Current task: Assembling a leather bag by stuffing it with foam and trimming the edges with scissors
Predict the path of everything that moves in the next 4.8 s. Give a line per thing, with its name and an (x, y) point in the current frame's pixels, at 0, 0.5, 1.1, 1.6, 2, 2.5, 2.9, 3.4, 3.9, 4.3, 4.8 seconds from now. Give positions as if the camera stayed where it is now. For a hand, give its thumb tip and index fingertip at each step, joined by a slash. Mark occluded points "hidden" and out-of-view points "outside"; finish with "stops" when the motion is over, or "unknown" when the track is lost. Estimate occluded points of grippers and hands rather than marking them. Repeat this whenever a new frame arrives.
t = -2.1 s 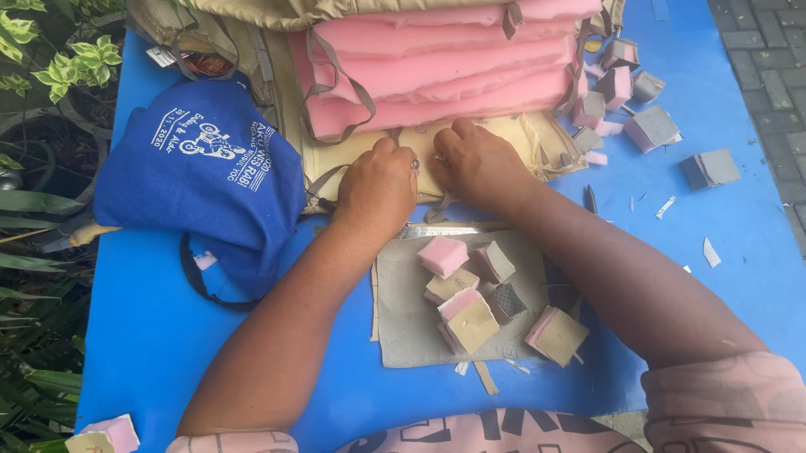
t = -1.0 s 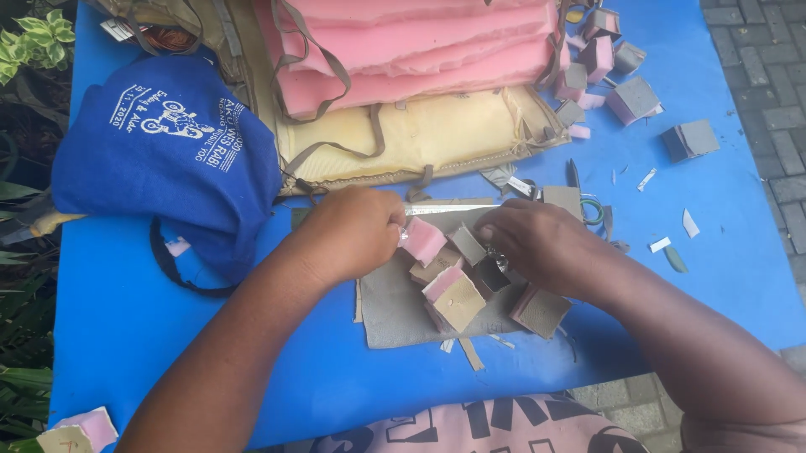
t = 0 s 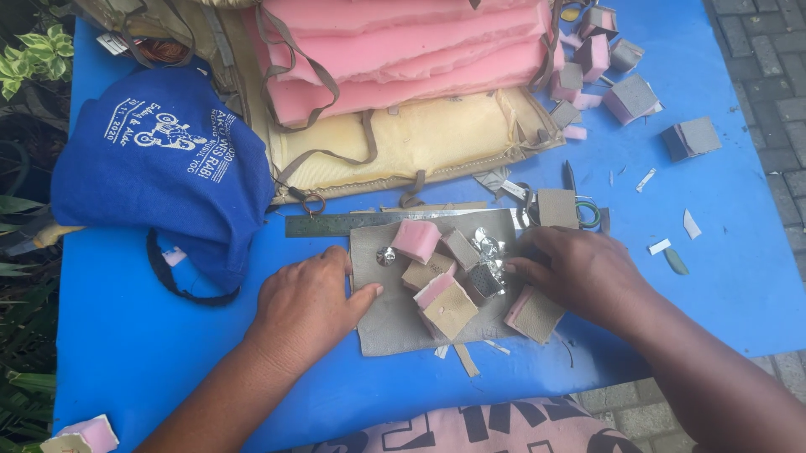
gray leather sheet with foam cubes: (438, 283) (445, 280) (522, 248) (691, 200) (713, 188) (724, 171) stops
tan leather piece with white backing: hidden hidden (449, 322) (528, 217) (555, 229) (492, 294) (479, 329) (465, 329) (475, 327) (475, 324) (486, 268)
steel ruler: (435, 215) (435, 215) (435, 215) (435, 215) (435, 215) (435, 215) (442, 199) (434, 220) (707, 124) (658, 113) (688, 27)
green and black scissors: (579, 213) (579, 213) (579, 213) (579, 213) (579, 213) (579, 213) (526, 201) (504, 217) (775, 151) (739, 119) (771, 183)
shiny metal button: (385, 255) (391, 255) (457, 219) (614, 190) (661, 163) hidden hidden hidden hidden hidden hidden
bunch of shiny metal buttons: (490, 254) (496, 255) (569, 227) (708, 195) (743, 188) hidden hidden hidden hidden hidden hidden
left hand: (363, 285)/(340, 272) (366, 296)/(366, 270) (421, 263)/(429, 245) (591, 212)/(603, 201) (611, 233)/(620, 213) (453, 289)/(486, 286) (453, 357)/(491, 371) (455, 369)/(490, 391) (462, 353)/(499, 374) (465, 366)/(497, 380) (471, 240)/(491, 222)
right hand: (514, 260)/(523, 247) (520, 271)/(507, 239) (601, 237)/(584, 216) (739, 201)/(735, 176) (770, 202)/(771, 174) (662, 197)/(665, 173) (548, 217)/(533, 207) (486, 234)/(507, 219) (715, 169)/(724, 146) (686, 134)/(741, 107) (520, 284)/(503, 242)

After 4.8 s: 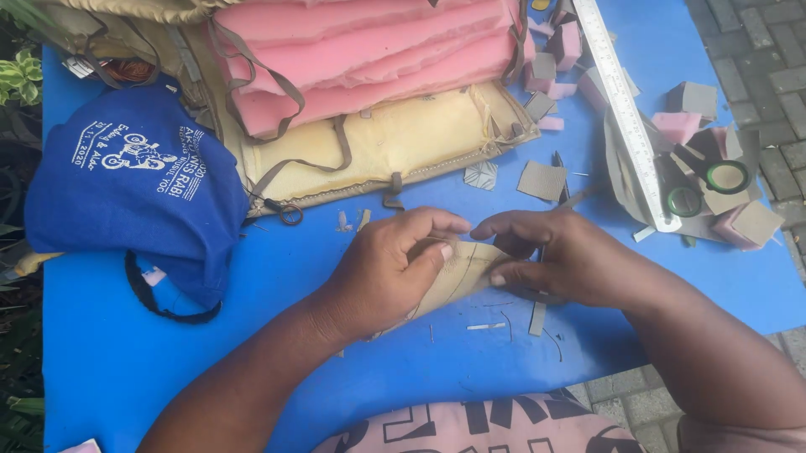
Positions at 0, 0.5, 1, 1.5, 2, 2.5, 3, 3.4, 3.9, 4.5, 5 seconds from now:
tan leather bag: (374, 136) (373, 130) outside outside outside outside outside outside outside (350, 13) (353, 15)
stack of pink foam sheets: (371, 63) (371, 63) (384, 78) (372, 107) (359, 92) (357, 96) (369, 99) (372, 108) (362, 74) (370, 120) (361, 119)
tan leather piece with white backing: (453, 274) (642, 67) (622, 85) (624, 108) (627, 104) (634, 108) (642, 112) stops
left hand: (442, 245)/(462, 226) (396, 209)/(396, 174) (398, 189)/(389, 190) (358, 217)/(359, 224) (316, 200)/(331, 217) (307, 203)/(326, 210) (466, 247)/(439, 186) (545, 130)/(554, 117) (559, 70)/(546, 101) (545, 233)/(529, 177) (332, 249)/(342, 256)
right hand: (498, 285)/(480, 243) (716, 77)/(696, 64) (504, 135)/(481, 142) (552, 195)/(569, 129) (565, 162)/(583, 112) (535, 135)/(547, 125) (539, 142)/(543, 52) (533, 145)/(527, 94) (528, 111)/(535, 66) (545, 82)/(540, 55) (528, 108)/(503, 76)

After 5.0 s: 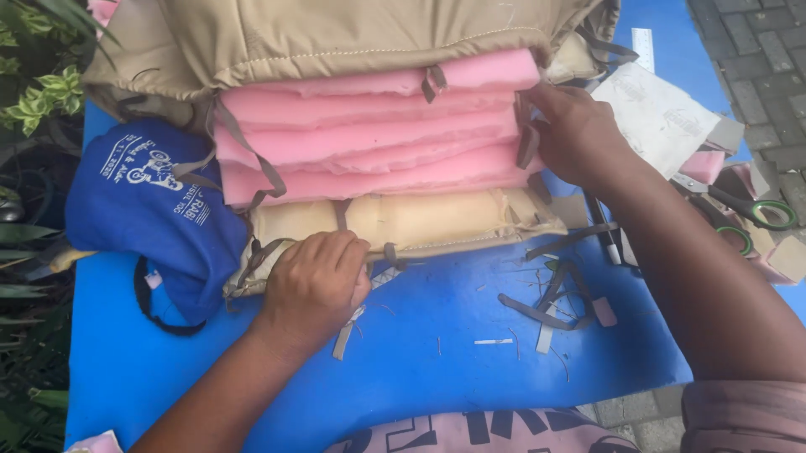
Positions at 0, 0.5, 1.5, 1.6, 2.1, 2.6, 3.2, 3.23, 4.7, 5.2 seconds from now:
tan leather bag: (371, 35) (374, 52) (387, 51) (379, 14) (375, 12) outside (360, 18) stops
stack of pink foam sheets: (375, 132) (373, 161) (390, 177) (393, 158) (370, 157) (373, 145) stops
folded pink foam sheet: (378, 78) (362, 116) (379, 126) (356, 84) (321, 87) (336, 80) stops
left hand: (344, 256)/(353, 263) (345, 295)/(344, 301) (412, 172)/(389, 164) (416, 158)/(397, 134) (317, 111)/(297, 52) outside/(327, 11) (323, 31)/(335, 64) (322, 29)/(335, 65) (445, 81)/(450, 84) (432, 100)/(401, 116)
right hand: (538, 125)/(514, 94) (535, 143)/(546, 156) (456, 122)/(447, 122) (461, 127)/(450, 62) (419, 198)/(403, 74) (433, 147)/(389, 69) (414, 136)/(388, 77) (406, 143)/(386, 79) (543, 128)/(485, 227) (460, 148)/(473, 168)

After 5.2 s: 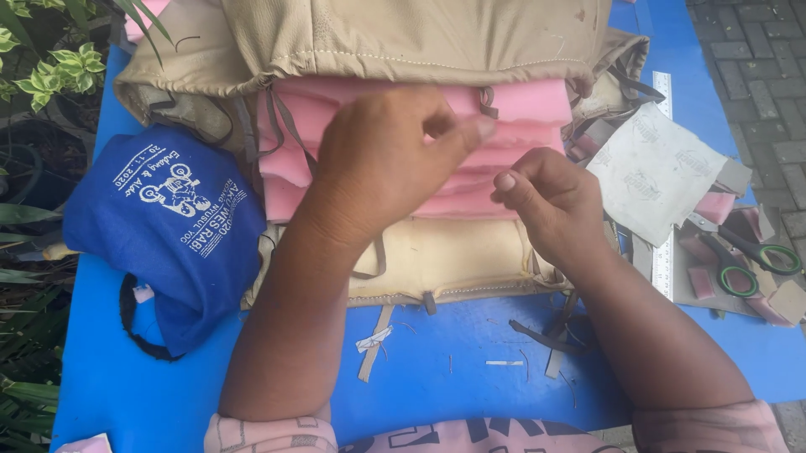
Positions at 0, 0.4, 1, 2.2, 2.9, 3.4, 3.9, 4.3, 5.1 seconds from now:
tan leather bag: (422, 38) (418, 36) (435, 20) (445, 21) (404, 26) (443, 35) (447, 38) (449, 20) (460, 23)
stack of pink foam sheets: (422, 157) (422, 157) (422, 157) (422, 157) (422, 157) (422, 157) (422, 157) (422, 157) (459, 159)
folded pink foam sheet: (441, 98) (441, 98) (404, 103) hidden outside (482, 3) stops
left hand: (488, 127)/(450, 139) (396, 97)/(393, 36) (400, 18)/(382, 25) (411, 111)/(410, 105) (408, 86)/(402, 101) (414, 55)/(394, 61) (413, 63)/(398, 70) (407, 41)/(393, 45) (491, 80)/(484, 54)
right hand: (499, 173)/(508, 194) (455, 179)/(462, 168) (398, 158)/(415, 59) unknown

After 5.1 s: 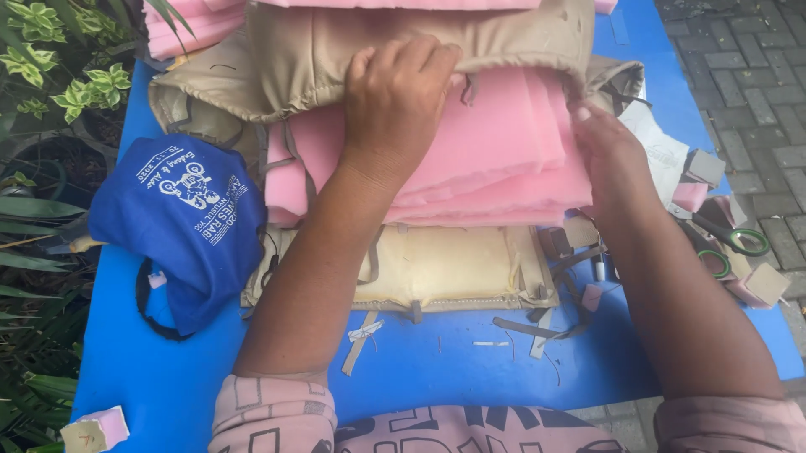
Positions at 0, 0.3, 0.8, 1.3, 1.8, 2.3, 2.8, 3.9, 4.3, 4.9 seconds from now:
tan leather bag: (435, 31) (450, 22) (427, 28) (433, 29) (405, 54) (404, 61) (403, 62) (398, 48) (385, 67) (391, 46)
stack of pink foam sheets: (441, 154) (444, 148) (432, 148) (430, 153) (415, 162) (402, 151) (398, 153) (386, 133) (378, 147) (384, 130)
left hand: (463, 80)/(453, 57) (461, 52)/(454, 32) (451, 64)/(445, 63) (455, 61)/(449, 56) (453, 104)/(462, 107) (450, 277)/(460, 287) (460, 243)/(463, 221) (377, 149)/(376, 144) (370, 160)/(375, 145) (385, 154)/(385, 153)
right hand: (569, 119)/(561, 107) (548, 137)/(545, 101) (542, 110)/(542, 100) (463, 243)/(449, 160) (455, 166)/(450, 128) (471, 129)/(454, 116) (471, 141)/(449, 113) (435, 97)/(432, 63) (447, 135)/(443, 109) (458, 110)/(443, 58)

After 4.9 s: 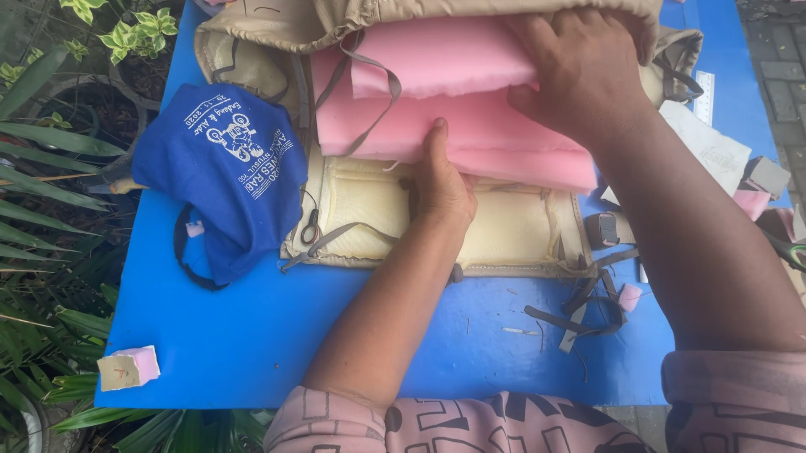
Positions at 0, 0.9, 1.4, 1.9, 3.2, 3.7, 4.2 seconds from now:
tan leather bag: (466, 8) (509, 3) (388, 25) (272, 47) (453, 36) stops
stack of pink foam sheets: (447, 98) (450, 85) (466, 74) (435, 73) (447, 125) (471, 127) (471, 127)
left hand: (438, 126)/(434, 126) (457, 128)/(451, 119) (468, 148)/(463, 135) (440, 108)/(437, 102) (468, 174)/(488, 143) (459, 110)/(471, 112) (447, 38)/(464, 34)
right hand: (521, 87)/(516, 27) (523, 75)/(518, 9) unknown

